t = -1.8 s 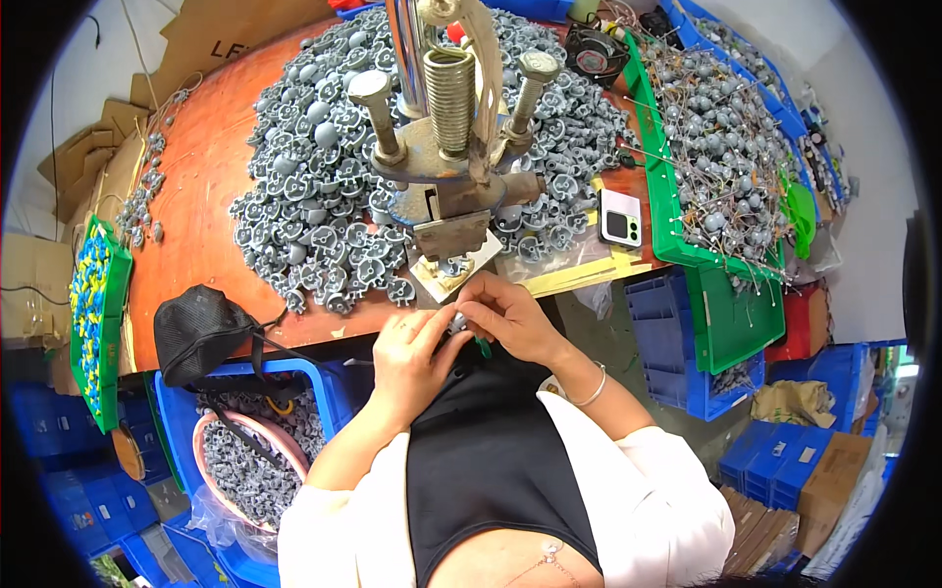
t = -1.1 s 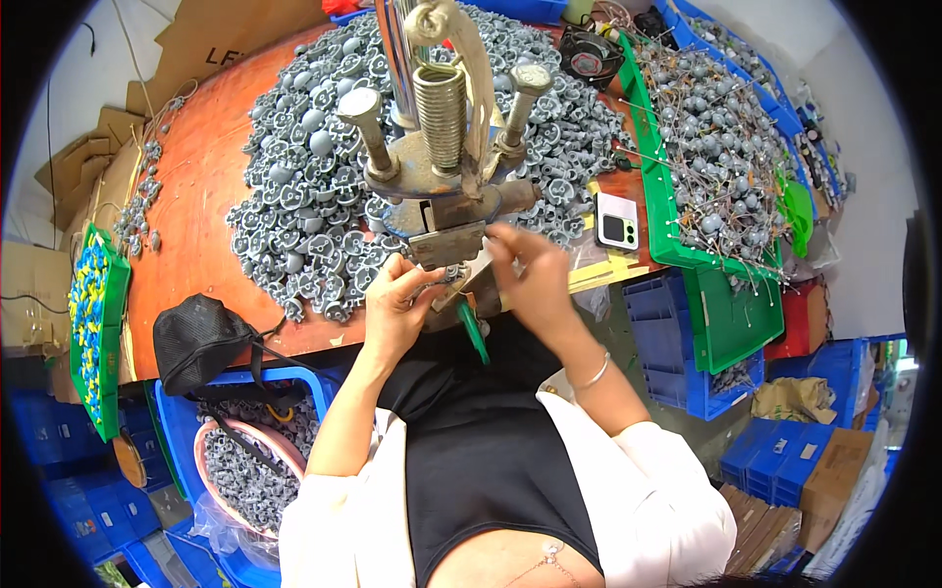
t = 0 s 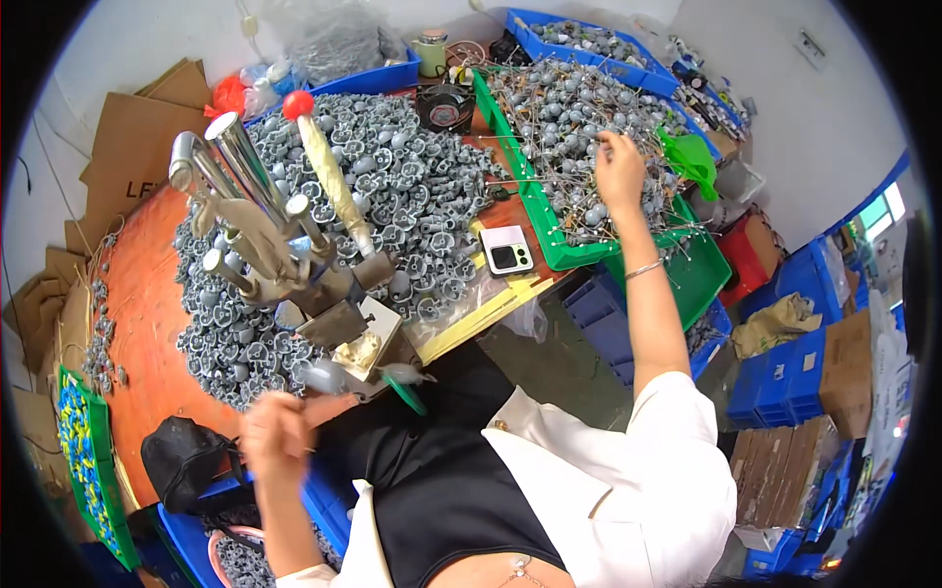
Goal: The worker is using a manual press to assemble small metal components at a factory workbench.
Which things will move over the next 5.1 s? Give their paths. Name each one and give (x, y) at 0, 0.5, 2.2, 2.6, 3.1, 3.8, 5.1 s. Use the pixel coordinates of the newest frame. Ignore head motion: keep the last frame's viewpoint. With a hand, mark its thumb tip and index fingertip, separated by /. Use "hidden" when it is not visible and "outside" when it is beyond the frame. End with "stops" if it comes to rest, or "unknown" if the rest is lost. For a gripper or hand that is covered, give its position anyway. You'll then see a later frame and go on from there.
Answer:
wire with grey plastic balls: hidden hidden (491, 332) (483, 376) (414, 393) (378, 376) (396, 368)
grey plastic half shell: hidden hidden hidden hidden (293, 328) (315, 362) hidden
left hand: (268, 400)/(287, 402) (217, 370)/(218, 364) (326, 346)/(316, 334) (308, 339)/(290, 316) (301, 338)/(290, 321) (321, 363)/(305, 347) (390, 398)/(384, 374)
right hand: (599, 147)/(601, 139) (660, 84)/(657, 96) (548, 330)/(527, 342) (498, 380)/(490, 378) (435, 395)/(429, 393) (397, 380)/(405, 379) (408, 362)/(398, 375)

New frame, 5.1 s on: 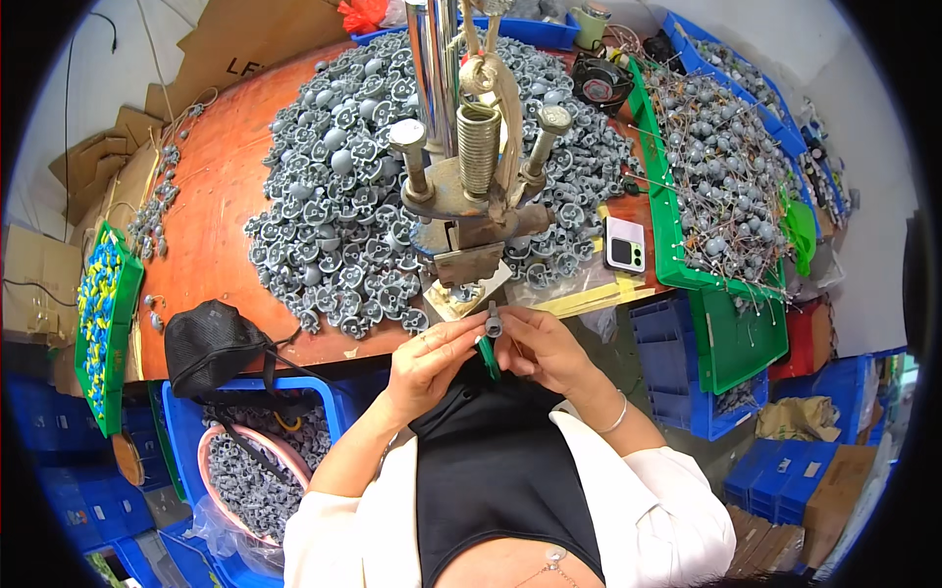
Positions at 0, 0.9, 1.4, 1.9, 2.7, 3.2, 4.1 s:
press lever with red knob: hidden hidden hidden hidden (579, 240) (529, 124) (529, 124)
wire with grey plastic balls: (493, 323) (465, 333) (457, 297) (463, 290) (439, 296) (323, 326) hidden
left hand: (475, 352)/(484, 327) (469, 348)/(460, 326) (456, 308)/(446, 298) (454, 303)/(459, 291) (432, 314)/(422, 319) (263, 272)/(289, 272) (407, 275)/(398, 254)
right hand: (506, 321)/(490, 331) (474, 335)/(471, 322) (470, 311)/(473, 288) (539, 148)/(524, 141) (624, 364)/(690, 294) unknown

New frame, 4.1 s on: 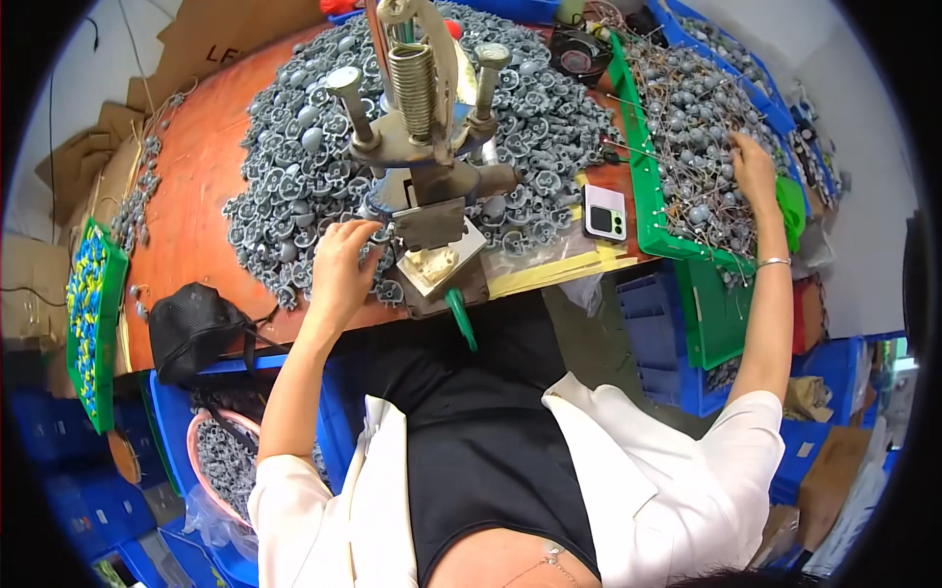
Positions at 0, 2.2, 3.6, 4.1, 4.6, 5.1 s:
wire with grey plastic balls: hidden (787, 535) (429, 291) (421, 284) (453, 296) (436, 279)
grey plastic half shell: (377, 231) hidden (434, 263) (434, 263) (434, 263) hidden
left hand: (379, 250)/(369, 229) (356, 245)/(349, 237) (370, 265)/(375, 259) (388, 276)/(395, 270) (403, 305)/(409, 275) (435, 301)/(425, 285)
right hand: (733, 145)/(732, 141) (728, 543)/(680, 569) (461, 306)/(478, 317) (463, 295)/(458, 294) (465, 275)/(465, 279) (444, 284)/(446, 270)

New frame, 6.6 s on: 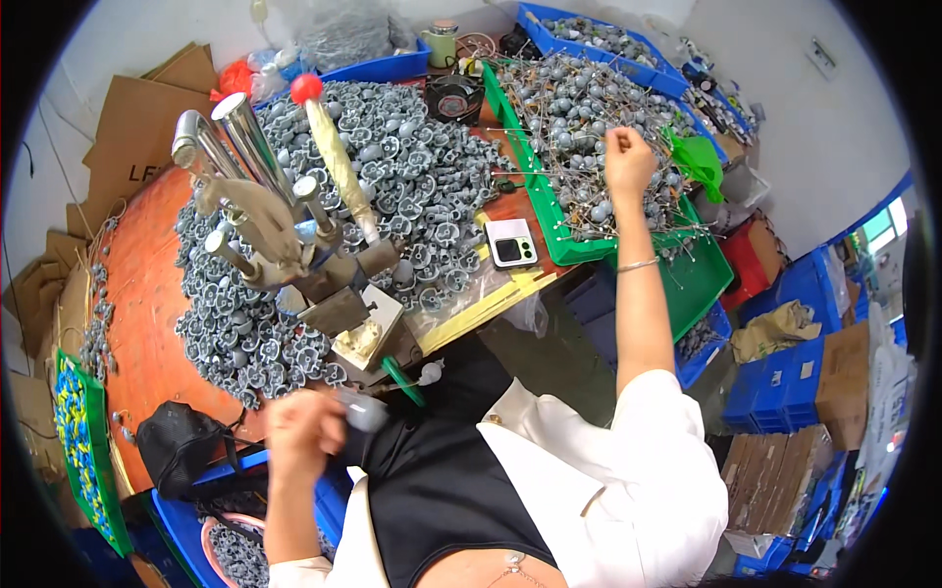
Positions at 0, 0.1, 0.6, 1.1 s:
wire with grey plastic balls: (365, 409) (267, 357) hidden hidden
wire with grey plastic balls: hidden hidden (623, 151) (495, 288)
left hand: (313, 395)/(329, 407) (200, 371)/(212, 362) (292, 374)/(276, 356) (351, 348)/(328, 328)
right hand: (610, 130)/(610, 133) (627, 137)/(629, 142) (639, 114)/(635, 119) (538, 210)/(520, 210)

